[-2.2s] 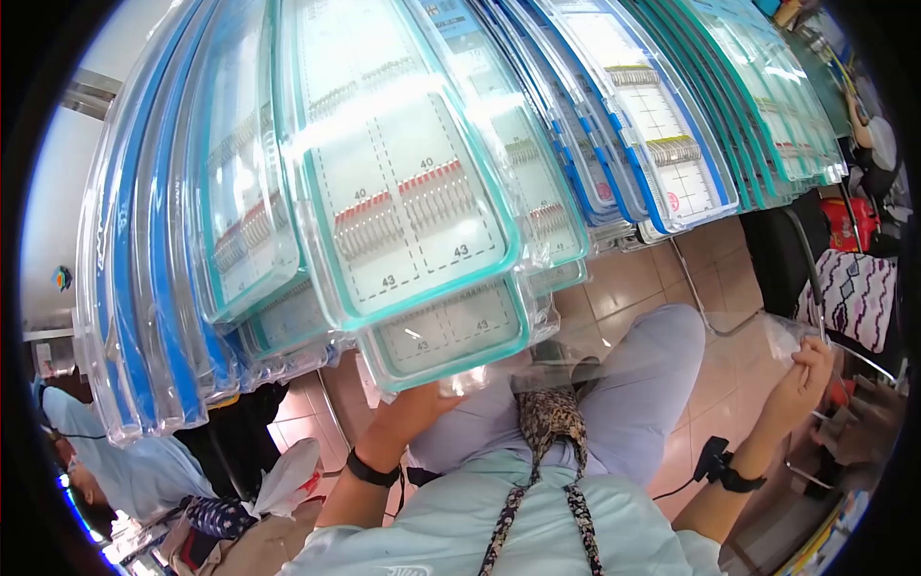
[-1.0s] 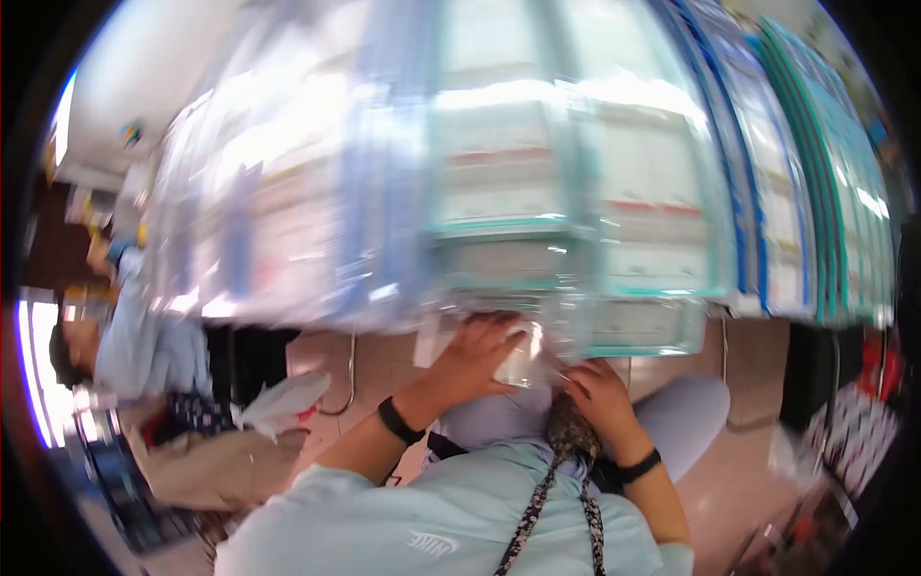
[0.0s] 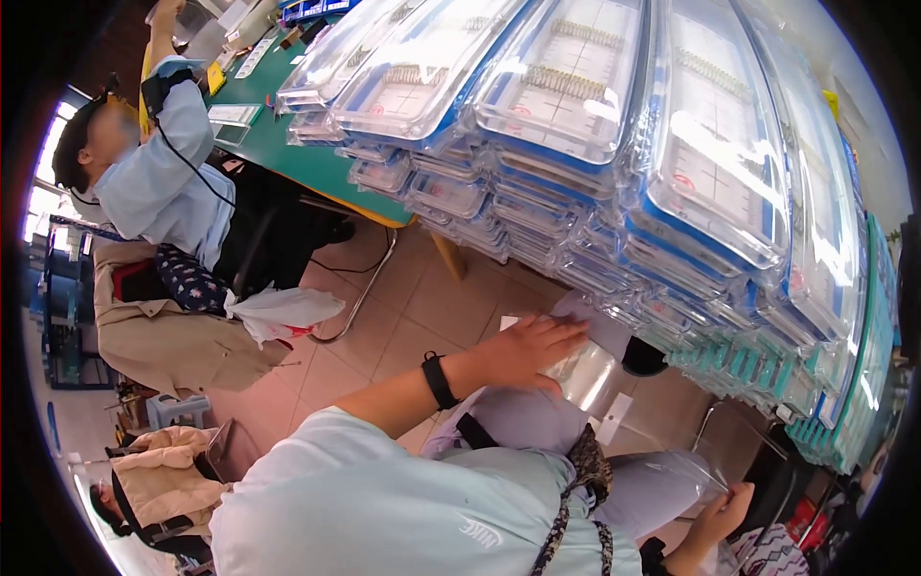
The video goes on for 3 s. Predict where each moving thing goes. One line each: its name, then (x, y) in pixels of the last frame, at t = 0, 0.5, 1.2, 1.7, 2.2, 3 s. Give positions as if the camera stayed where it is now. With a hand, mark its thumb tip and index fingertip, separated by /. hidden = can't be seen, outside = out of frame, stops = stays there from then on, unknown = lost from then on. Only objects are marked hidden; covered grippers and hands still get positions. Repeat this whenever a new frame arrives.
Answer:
clear plastic sleeve: (640, 446) (641, 445) (668, 481) (701, 532) (639, 557) (644, 509)
left hand: (552, 394)/(580, 339) (532, 370)/(548, 333) (527, 334)/(526, 312) (632, 519)/(671, 503) (546, 477)/(562, 469) (580, 494)/(584, 492)
right hand: (729, 498)/(732, 491) (705, 489)/(707, 484) (714, 500)/(721, 502) (652, 543)/(663, 535) outside (808, 402)/(843, 373)

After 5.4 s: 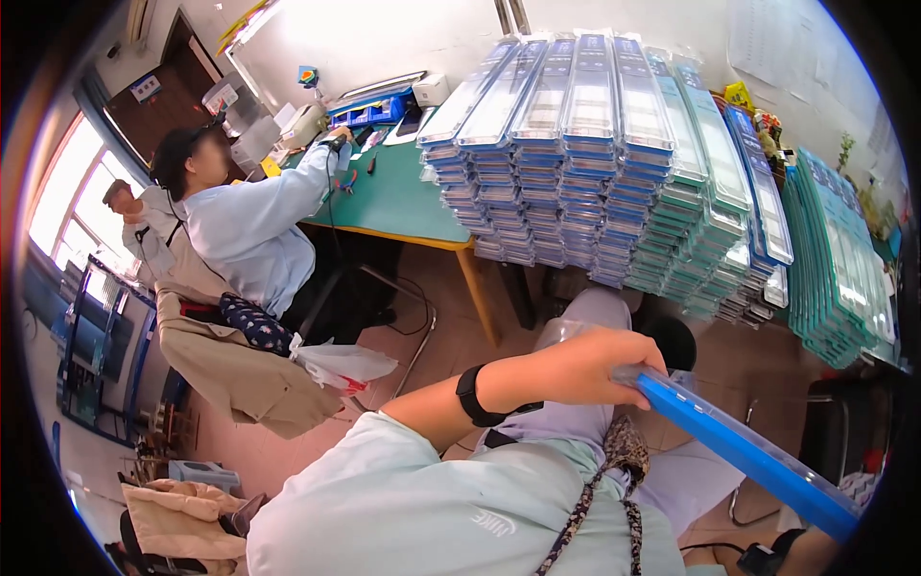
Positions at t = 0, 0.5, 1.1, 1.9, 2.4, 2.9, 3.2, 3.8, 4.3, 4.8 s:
clear plastic sleeve: (734, 432) (764, 445) (739, 481) (638, 348) (618, 376) hidden hidden hidden hidden hidden
long blue fishing hook case: (741, 449) (755, 456) (737, 482) (629, 346) (628, 356) hidden hidden hidden hidden hidden
long blue fishing hook case: (760, 184) (760, 184) (760, 184) (760, 184) (760, 184) (775, 224) (779, 233) (781, 235) (774, 238) (782, 233)
left hand: (641, 406)/(658, 374) (659, 449)/(686, 416) (582, 489)/(618, 443) (585, 399)/(584, 362) (583, 400)/(574, 367) (595, 403)/(601, 362) (600, 404)/(606, 368) (611, 397)/(622, 357) (614, 388)/(631, 344) (592, 398)/(598, 361)

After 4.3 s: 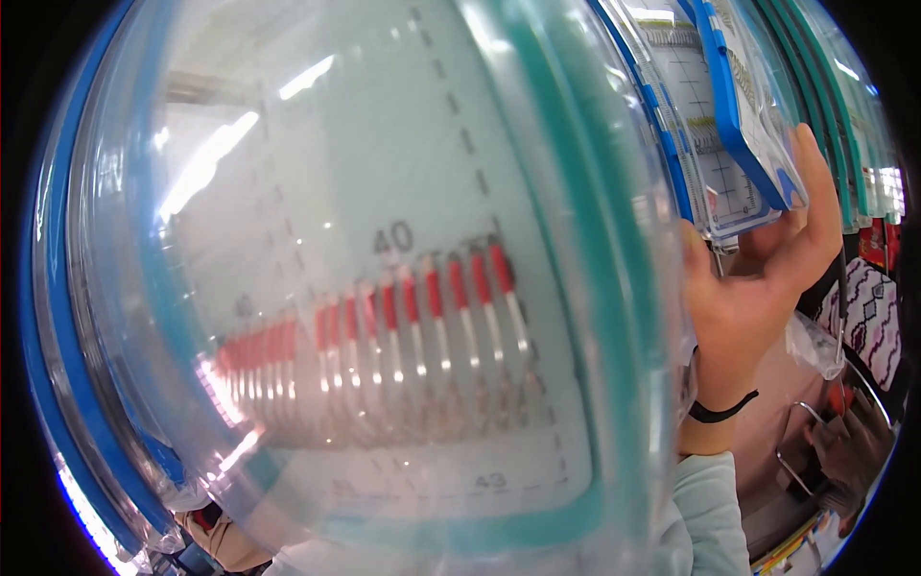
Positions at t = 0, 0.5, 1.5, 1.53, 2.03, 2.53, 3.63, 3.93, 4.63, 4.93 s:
long blue fishing hook case: (743, 101) (795, 82) hidden hidden hidden (632, 397) stops
long blue fishing hook case: (691, 122) (691, 122) (691, 122) (691, 122) (691, 122) (691, 122) (749, 98) (747, 119) (743, 137) (747, 143)
left hand: (489, 397)/(477, 329) (475, 405)/(455, 348) (477, 404)/(452, 352) (477, 404)/(451, 353) (474, 408)/(448, 355) (474, 406)/(447, 355) (473, 415)/(452, 357) (470, 407)/(451, 353) (472, 410)/(449, 353) (478, 410)/(460, 360)
right hand: (675, 229)/(815, 137) (813, 167)/(810, 110) (875, 251)/(867, 156) (872, 278)/(872, 176) (780, 391)/(814, 274) (723, 325)/(735, 253) (813, 157)/(783, 75) (792, 159)/(782, 82) (779, 184)/(760, 91) (779, 189)/(757, 90)

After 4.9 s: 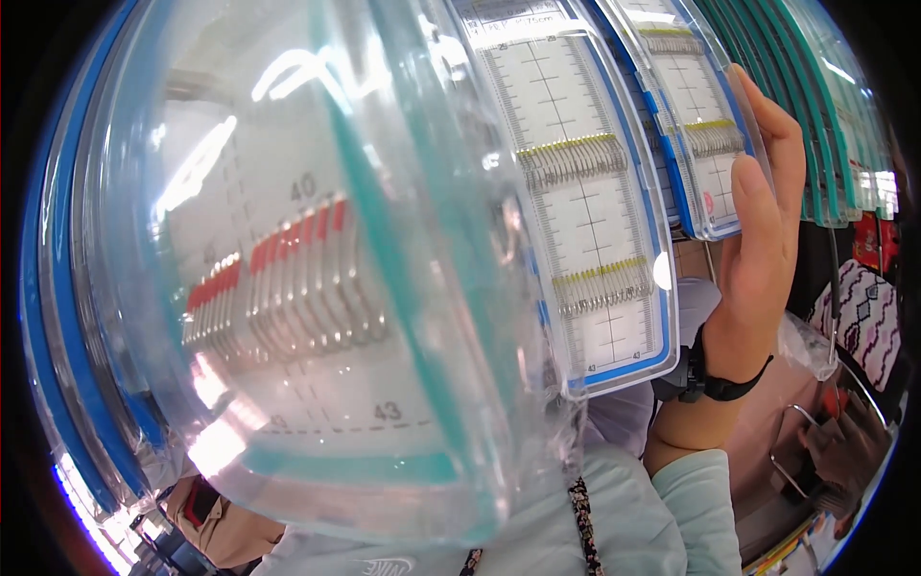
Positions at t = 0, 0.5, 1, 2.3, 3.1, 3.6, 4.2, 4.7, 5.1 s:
clear plastic sleeve: hidden hidden (489, 344) outside outside outside outside hidden hidden
long blue fishing hook case: hidden hidden (480, 349) outside outside outside outside outside hidden
long blue fishing hook case: (694, 108) (694, 100) (665, 28) outside stops
left hand: (466, 402)/(450, 351) (462, 403)/(446, 352) (466, 391)/(444, 338) outside outside outside outside unknown
right hand: (742, 161)/(724, 78) (740, 155)/(733, 79) (711, 134)/(710, 66) outside unknown

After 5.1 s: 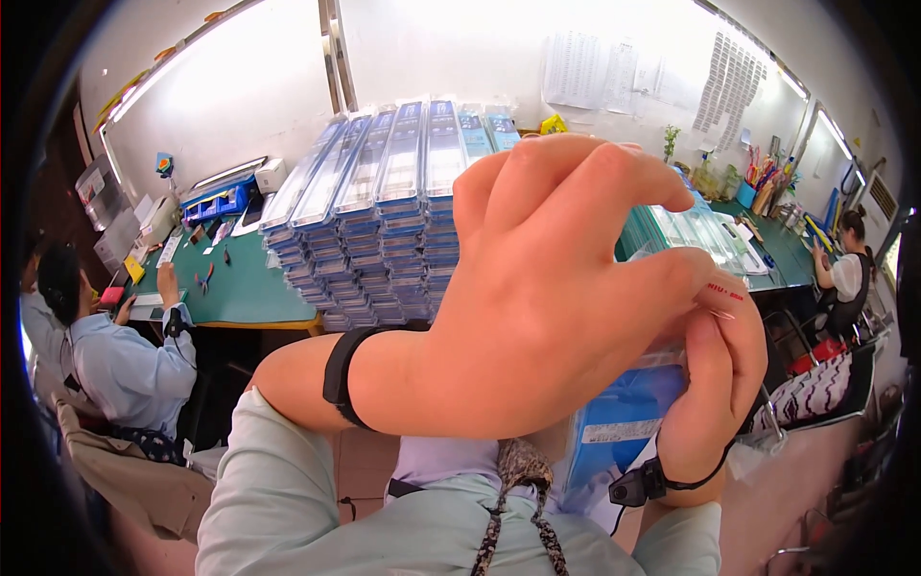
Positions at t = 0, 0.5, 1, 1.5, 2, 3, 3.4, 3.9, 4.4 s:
clear plastic sleeve: (623, 418) (596, 427) (621, 442) (604, 448) (606, 460) (607, 399) (601, 400) (592, 408) (592, 398)
long blue fishing hook case: (619, 429) (605, 429) (629, 436) (604, 451) (604, 462) (606, 401) (600, 403) (592, 410) (592, 399)
left hand: (655, 296)/(695, 258) (636, 219)/(644, 211) (625, 349)/(599, 295) (653, 375)/(659, 350) (651, 409)/(660, 397) (562, 424)/(570, 435) (560, 413)/(561, 429) (545, 417)/(552, 435) (544, 399)/(549, 412)
right hand: (714, 312)/(674, 269) (714, 288)/(684, 256) (729, 302)/(732, 252) (705, 338)/(698, 299) (710, 385)/(711, 362) (656, 405)/(653, 397) (648, 387)/(644, 395) (642, 387)/(637, 394) (653, 369)/(641, 375)

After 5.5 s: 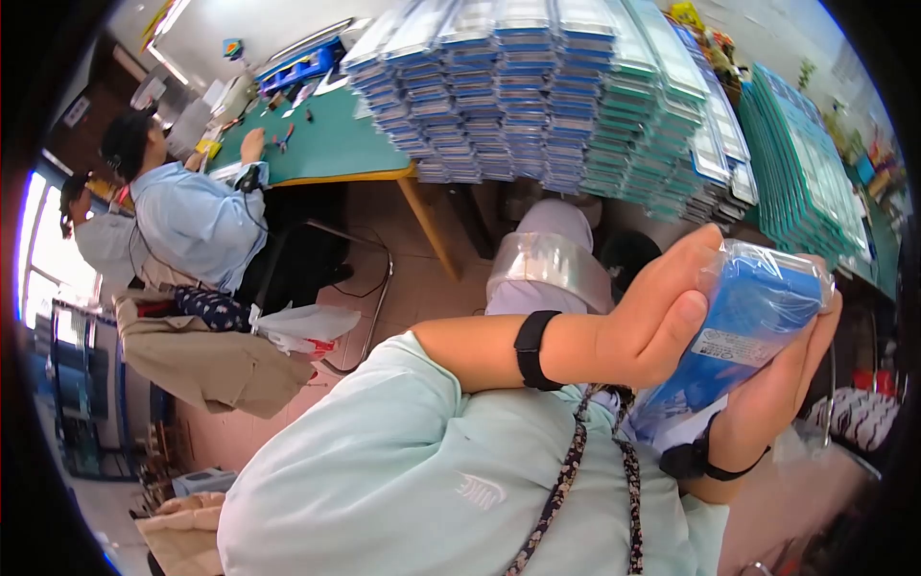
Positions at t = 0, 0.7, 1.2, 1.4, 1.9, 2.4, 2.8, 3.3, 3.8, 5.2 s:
clear plastic sleeve: (731, 334) (658, 295) (774, 329) (759, 181) outside outside outside outside outside hidden
long blue fishing hook case: (731, 334) (658, 295) (774, 329) (759, 181) outside outside outside outside outside hidden
clear plastic sleeve: hidden hidden hidden hidden hidden hidden hidden (624, 253) (591, 263) (751, 323)
left hand: (709, 314)/(723, 292) (655, 254)/(673, 257) (668, 364)/(638, 327) (711, 182)/(699, 211) outside outside/(446, 12) outside/(426, 2) (578, 240)/(542, 227) (541, 292)/(547, 234) (627, 373)/(661, 295)
right hand: (818, 309)/(795, 282) (687, 404)/(701, 343) (859, 301)/(888, 237) unknown

